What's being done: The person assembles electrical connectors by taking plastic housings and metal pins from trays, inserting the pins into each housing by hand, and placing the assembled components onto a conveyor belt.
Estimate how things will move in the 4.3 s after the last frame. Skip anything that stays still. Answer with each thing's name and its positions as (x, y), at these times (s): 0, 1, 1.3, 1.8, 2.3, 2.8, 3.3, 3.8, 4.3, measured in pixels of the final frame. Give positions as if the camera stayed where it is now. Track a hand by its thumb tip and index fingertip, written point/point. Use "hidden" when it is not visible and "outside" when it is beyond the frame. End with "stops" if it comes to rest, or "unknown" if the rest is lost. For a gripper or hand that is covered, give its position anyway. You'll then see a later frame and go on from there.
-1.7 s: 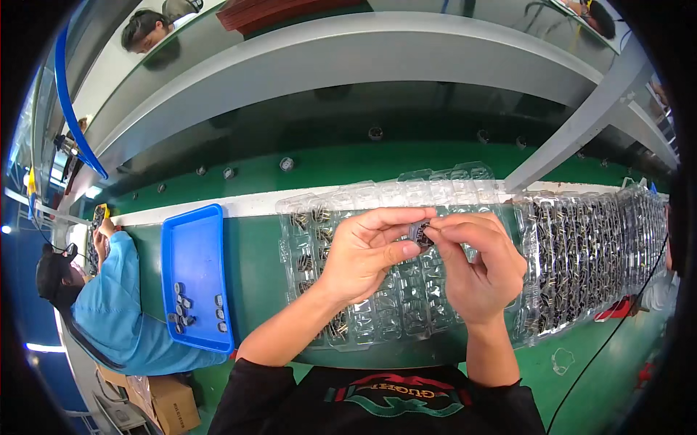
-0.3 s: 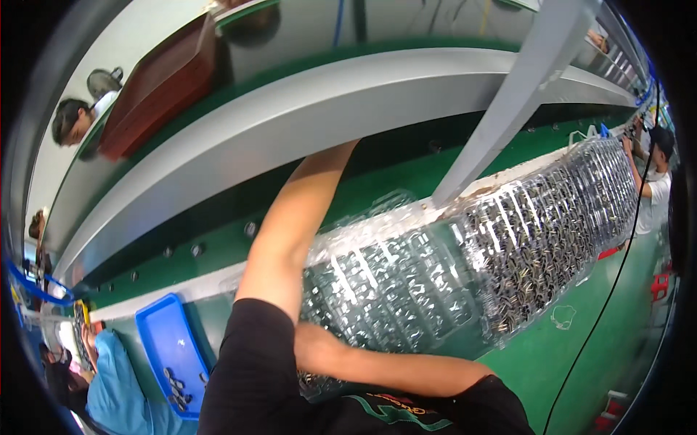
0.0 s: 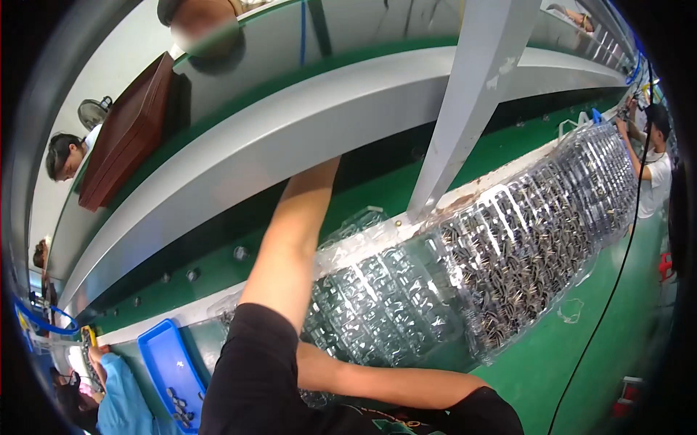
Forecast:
round gray connector housing: hidden (226, 363) (232, 362) (231, 369) (228, 260) (230, 262) (233, 266) (237, 271) (237, 271)
black insert with metal pins: hidden (234, 363) (223, 369) (225, 372) (228, 260) (229, 261) stops
round gray connector housing: (268, 249) (268, 249) (268, 249) (268, 249) (268, 249) (268, 249) (311, 218) (259, 317) (268, 350)
black insert with metal pins: hidden hidden hidden hidden hidden hidden (334, 307) (311, 300) (302, 331)
left hand: (373, 106)/(365, 93) (248, 350)/(250, 327) (260, 354)/(258, 329) (268, 362)/(263, 336) (236, 251)/(236, 241) (265, 226)/(263, 219) (329, 220)/(329, 208) (278, 297)/(287, 276) (290, 340)/(300, 308)
right hand: (277, 374)/(265, 361) (284, 346)/(272, 334) (278, 346)/(269, 341) (274, 349)/(263, 345) (298, 313)/(289, 306) (279, 294)/(284, 286) (331, 318)/(339, 309) (319, 304)/(317, 287) (319, 331)/(293, 325)

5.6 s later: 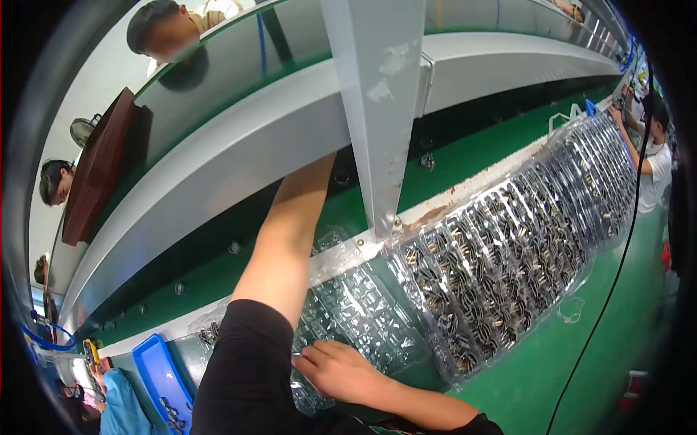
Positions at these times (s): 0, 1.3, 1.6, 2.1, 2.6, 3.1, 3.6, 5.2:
round gray connector housing: hidden (211, 350) (217, 352) (234, 362) (232, 320) hidden hidden hidden
black insert with metal pins: hidden (223, 349) (226, 362) (231, 364) (235, 319) hidden hidden hidden
round gray connector housing: hidden (191, 291) (191, 291) (191, 291) (191, 291) (191, 291) hidden (260, 246)
left hand: (367, 128)/(363, 121) (200, 352)/(202, 338) (208, 355)/(210, 339) (224, 364)/(224, 349) (226, 323)/(224, 308) (262, 205)/(261, 199) (352, 187)/(348, 179) (288, 229)/(276, 216)
right hand: (309, 373)/(300, 363) (229, 358)/(224, 350) (234, 365)/(219, 356) (235, 362)/(222, 360) (237, 333)/(226, 327) (244, 375)/(246, 367) (235, 385)/(233, 377) (264, 362)/(254, 353)

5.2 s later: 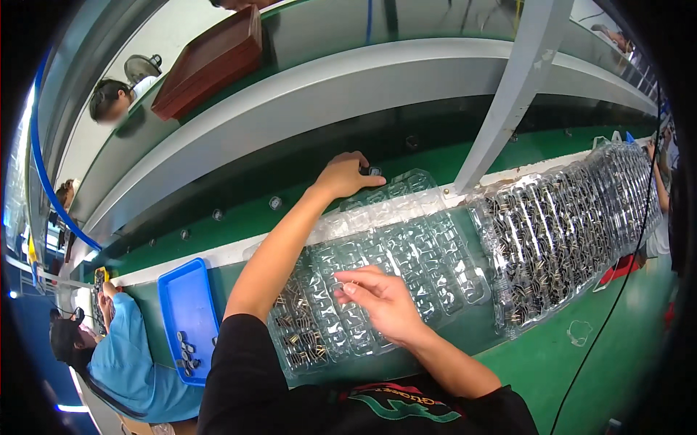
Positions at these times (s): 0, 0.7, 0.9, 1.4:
round gray connector housing: (372, 172) (333, 258) (329, 258) (327, 252)
round gray connector housing: (364, 171) (383, 377) stops
left hand: (377, 176)/(364, 164) (362, 261)/(355, 242) (357, 262)/(357, 238) (338, 256)/(347, 240)
right hand: (345, 289)/(335, 279) (370, 253)/(368, 241) (368, 250)/(368, 239) (362, 261)/(359, 249)

